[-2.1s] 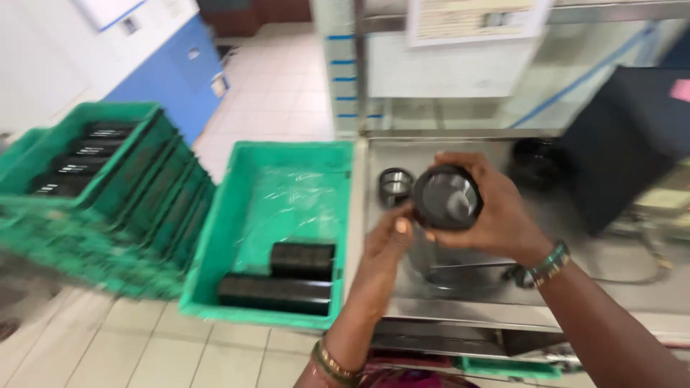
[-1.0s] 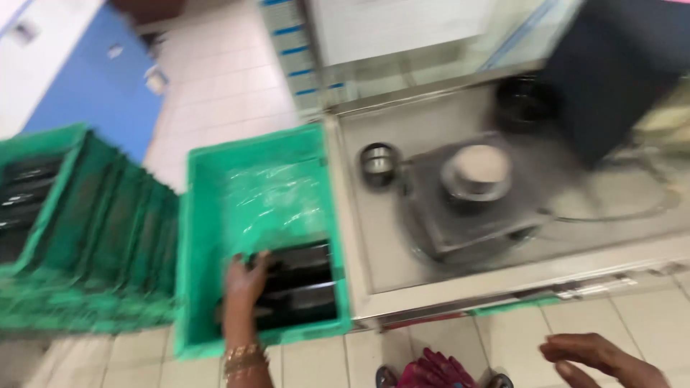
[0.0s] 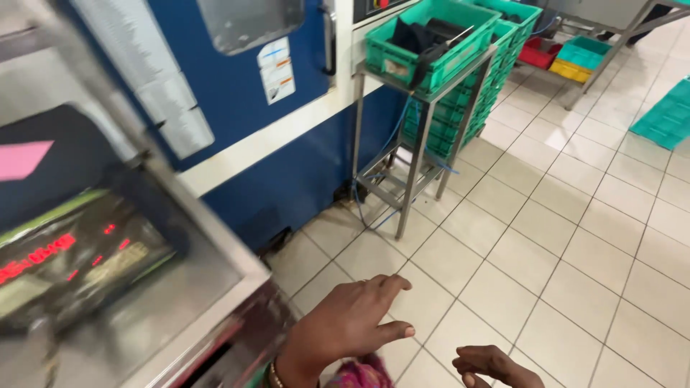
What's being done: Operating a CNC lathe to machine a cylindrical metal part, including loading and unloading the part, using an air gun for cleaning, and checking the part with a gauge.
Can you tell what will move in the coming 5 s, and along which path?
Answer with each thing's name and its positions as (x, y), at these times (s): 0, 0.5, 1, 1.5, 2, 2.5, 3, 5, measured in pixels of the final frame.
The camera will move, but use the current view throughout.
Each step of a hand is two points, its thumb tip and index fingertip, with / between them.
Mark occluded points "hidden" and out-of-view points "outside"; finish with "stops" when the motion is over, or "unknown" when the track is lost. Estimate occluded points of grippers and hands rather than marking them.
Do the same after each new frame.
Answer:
black metal ring blank: hidden hidden hidden hidden (430, 44) (431, 54) (410, 88) (320, 89)
air gun with blue hose: (429, 58) (429, 58) (429, 58) (417, 83) (311, 179) (331, 45) (335, 32) (166, 103)
blue sliding lathe door with window: (226, 70) (226, 70) (226, 70) (226, 70) (226, 70) (226, 70) (231, 13) outside
left hand: (407, 332)/(399, 286) (411, 198)/(401, 183) (419, 112)/(397, 105) (410, 126)/(395, 127) (293, 203)/(296, 205) (325, 87)/(311, 81) (338, 60)/(327, 60) (178, 140)/(152, 152)
right hand: (479, 357)/(469, 353) (495, 246)/(498, 241) (495, 82)/(491, 81) (415, 69)/(412, 58) (437, 42)/(437, 44) (444, 45)/(437, 51) (415, 75)/(416, 91) (330, 75)/(311, 89)

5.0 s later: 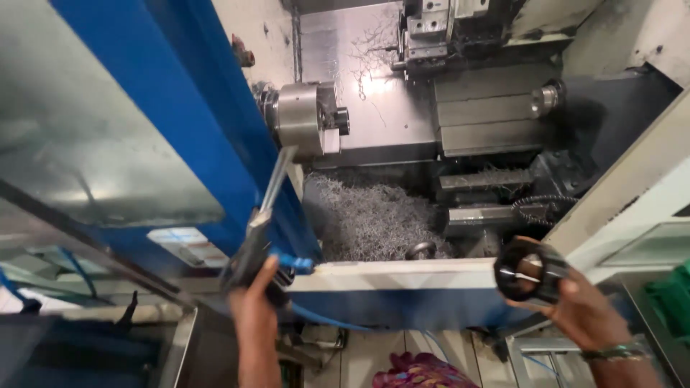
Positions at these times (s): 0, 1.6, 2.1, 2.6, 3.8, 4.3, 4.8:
black metal ring blank: (529, 272) (364, 78) (364, 79) (396, 78) (486, 138) (493, 129) (471, 139)
black machined metal ring: (341, 121) (352, 115) (355, 118) (377, 112) (463, 152) (470, 137) (454, 145)
air gun with blue hose: (251, 257) hidden hidden (369, 201) (364, 128) (379, 138) (334, 96)
blue sliding lathe door with window: (140, 151) (233, 135) stops
right hand: (561, 279)/(519, 247) (380, 63)/(355, 80) (380, 64)/(355, 84) (413, 62)/(387, 76) (508, 122)/(471, 136) (518, 112)/(482, 125) (492, 123)/(462, 129)

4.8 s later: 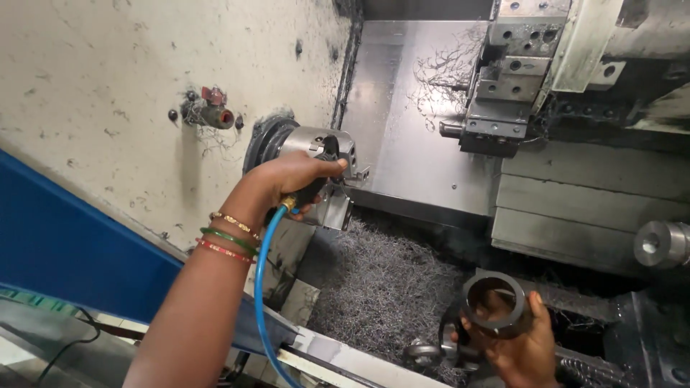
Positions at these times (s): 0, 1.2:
air gun with blue hose: (313, 183) (360, 247)
left hand: (347, 166)/(326, 188) (370, 278)/(348, 261)

